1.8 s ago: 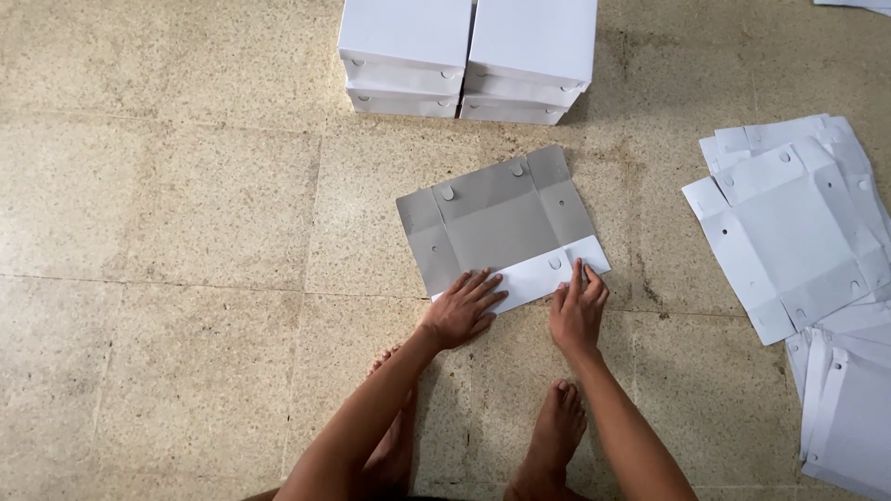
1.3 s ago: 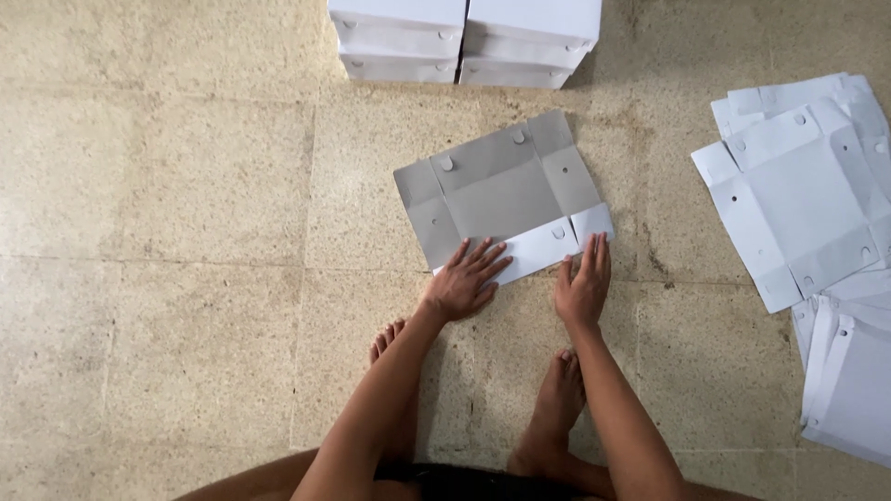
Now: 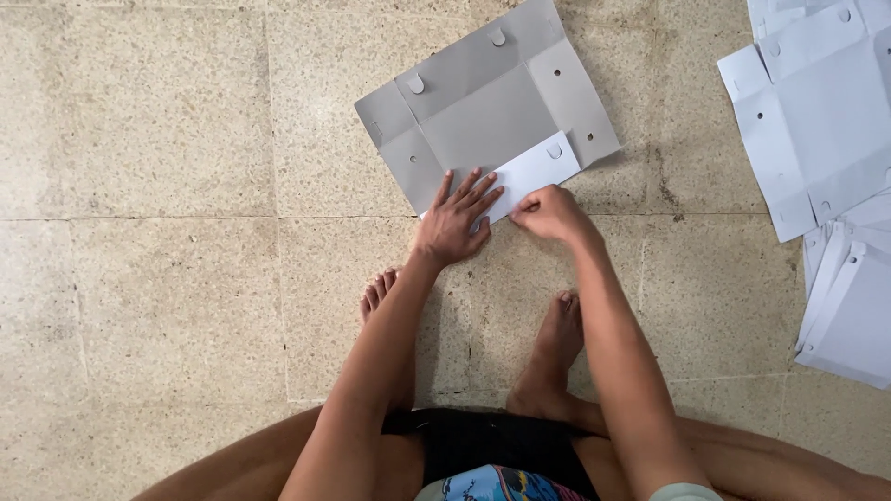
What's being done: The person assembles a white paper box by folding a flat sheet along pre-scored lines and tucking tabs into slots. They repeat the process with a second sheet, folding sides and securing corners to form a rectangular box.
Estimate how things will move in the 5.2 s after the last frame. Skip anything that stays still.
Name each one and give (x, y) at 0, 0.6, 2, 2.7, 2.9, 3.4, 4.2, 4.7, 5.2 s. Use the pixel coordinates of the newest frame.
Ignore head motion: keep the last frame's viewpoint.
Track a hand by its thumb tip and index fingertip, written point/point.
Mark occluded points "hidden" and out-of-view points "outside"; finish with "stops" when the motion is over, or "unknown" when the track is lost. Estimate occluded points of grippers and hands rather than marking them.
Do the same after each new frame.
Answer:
left hand: (487, 221)/(506, 187) (487, 220)/(505, 183) (486, 221)/(503, 185) (485, 221)/(502, 185) (486, 221)/(502, 184) (485, 220)/(502, 184) (482, 221)/(500, 184) (483, 219)/(502, 183) (499, 189)/(474, 155)
right hand: (515, 218)/(514, 215) (491, 220)/(492, 222) (566, 158)/(572, 165) (540, 188)/(540, 190) (561, 160)/(559, 162) (605, 179)/(605, 180) (575, 166)/(579, 163) (599, 152)/(600, 149) (569, 198)/(563, 176)

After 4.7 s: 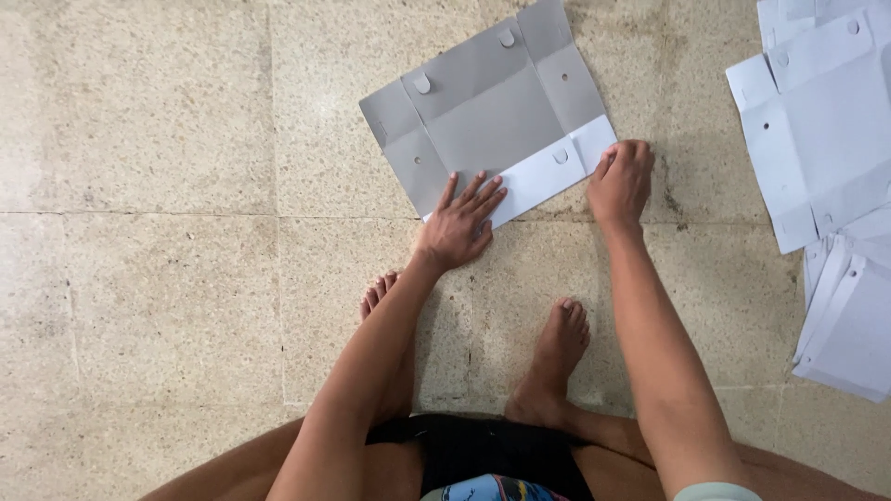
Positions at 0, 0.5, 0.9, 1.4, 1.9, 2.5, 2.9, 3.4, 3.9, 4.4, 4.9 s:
white and grey paper box sheet: (491, 129) (483, 128) (445, 118) (558, 165) (524, 167) (518, 163) (522, 166) (520, 159) (518, 169) (525, 163) (520, 139)
left hand: (490, 224)/(510, 188) (507, 195)/(483, 159) (465, 190)/(420, 157) (509, 223)/(517, 167) (497, 191)/(480, 148) (476, 243)/(480, 154) (439, 230)/(472, 169) (420, 181)/(464, 133) (434, 222)/(450, 183) (468, 218)/(456, 187) (480, 207)/(475, 203)
right hand: (608, 159)/(609, 157) (577, 205)/(572, 184) (479, 238)/(477, 237) (588, 196)/(603, 168) (513, 203)/(523, 215) (587, 255)/(558, 170) (599, 256)/(570, 175) (597, 183)/(623, 134) (599, 205)/(591, 191) (589, 237)/(612, 197) (583, 177)/(588, 149)

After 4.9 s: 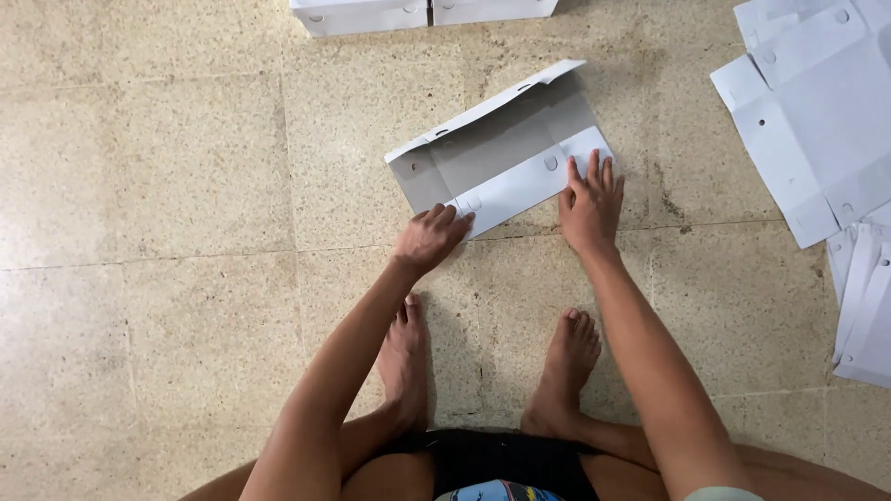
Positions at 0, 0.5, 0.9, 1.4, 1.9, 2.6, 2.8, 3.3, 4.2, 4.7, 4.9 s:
white and grey paper box sheet: (501, 157) (488, 163) (488, 160) (488, 162) (491, 161) (491, 160) (490, 159) (489, 159) (492, 152) (454, 156) (451, 161)
left hand: (470, 223)/(466, 220) (478, 229)/(498, 208) (475, 226)/(493, 205) (473, 224)/(491, 204) (473, 225)/(492, 202) (474, 224)/(492, 202) (472, 224)/(491, 201) (472, 224)/(491, 201) (467, 208)/(470, 202) (513, 232)/(516, 193) (508, 231)/(514, 196)
right hand: (567, 186)/(569, 160) (508, 218)/(514, 201) (472, 247)/(476, 247) (453, 262)/(459, 260) (544, 184)/(547, 187) (538, 190)/(542, 194) (534, 189)/(537, 192) (543, 184)/(547, 187) (545, 204)/(553, 174) (528, 214)/(522, 186) (528, 215)/(521, 188)

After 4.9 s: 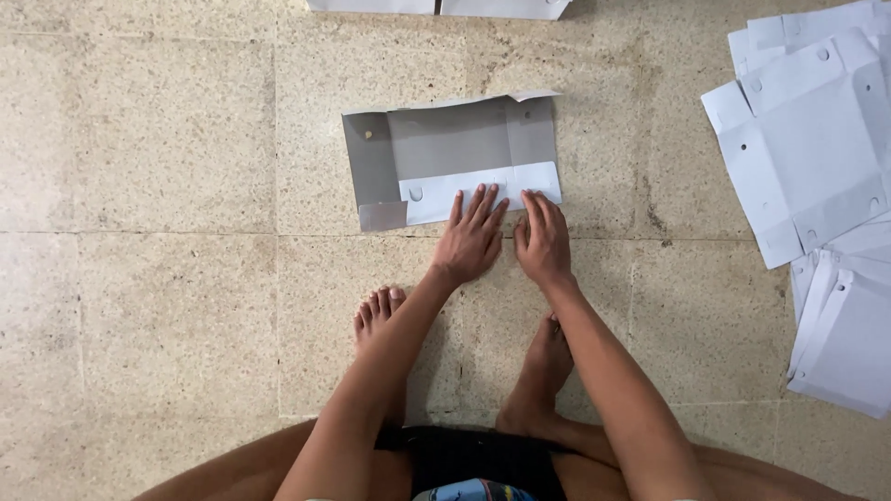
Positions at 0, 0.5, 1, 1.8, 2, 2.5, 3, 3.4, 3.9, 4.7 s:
white and grey paper box sheet: (451, 157) (449, 161) (451, 161) (449, 161) (446, 161) (449, 181) (441, 175) (445, 172) (514, 149) (520, 137)
left hand: (502, 234)/(511, 199) (503, 237)/(519, 202) (502, 238)/(519, 203) (495, 233)/(486, 187) (492, 231)/(493, 186) (498, 235)/(495, 214) (491, 240)/(505, 218) (484, 240)/(498, 222) (467, 159)/(442, 132) (464, 180)/(427, 136)
right hand: (524, 219)/(520, 191) (534, 207)/(540, 209) (544, 206)/(549, 207) (543, 208)/(562, 197) (543, 214)/(554, 215) (556, 213)/(559, 206) (510, 232)/(515, 202) (511, 229)/(521, 209) (564, 206)/(593, 199) (565, 204)/(592, 185)

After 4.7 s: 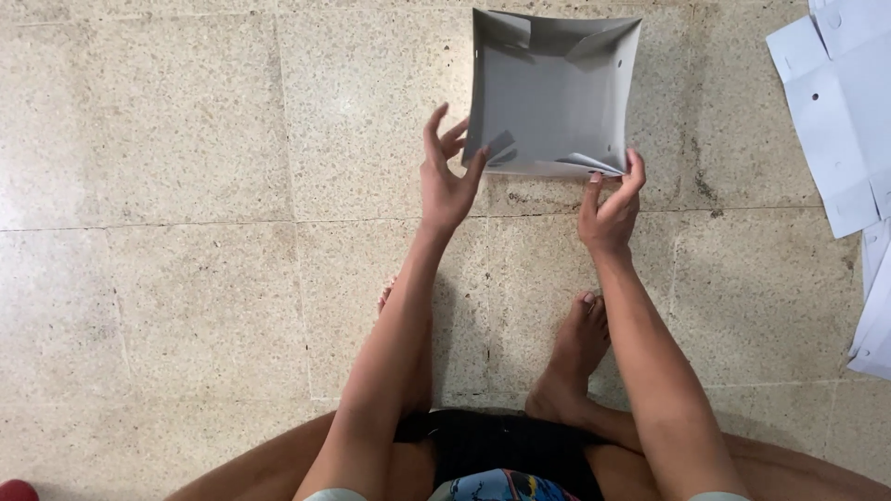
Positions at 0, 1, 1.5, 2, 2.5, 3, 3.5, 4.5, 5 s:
white and grey paper box sheet: (548, 100) (560, 97) (528, 121) (527, 121) (522, 123) (483, 117) (477, 114) stops
left hand: (486, 153)/(443, 106) (518, 176)/(518, 176) (546, 220)/(545, 217) (546, 219)/(546, 218) (546, 218)/(542, 223) (540, 211)/(533, 212) (533, 206)/(524, 204) stops
right hand: (600, 174)/(632, 151) (599, 167)/(657, 144) (591, 167)/(589, 153) (596, 180)/(584, 173) (569, 210)/(576, 178) (533, 173)/(530, 170) (521, 190)/(523, 179) (532, 191)/(530, 193) (541, 193)/(533, 193)

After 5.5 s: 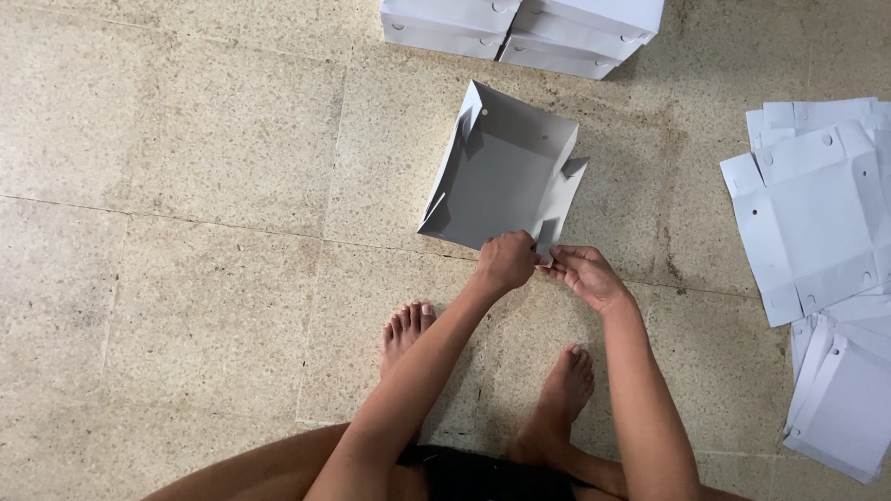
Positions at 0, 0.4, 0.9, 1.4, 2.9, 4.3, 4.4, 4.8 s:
left hand: (539, 259)/(527, 259) (533, 248)/(526, 244) stops
right hand: (549, 248)/(540, 251) (544, 241)/(535, 243) (545, 239)/(537, 242) (544, 239)/(536, 242) (533, 238)/(536, 246) stops

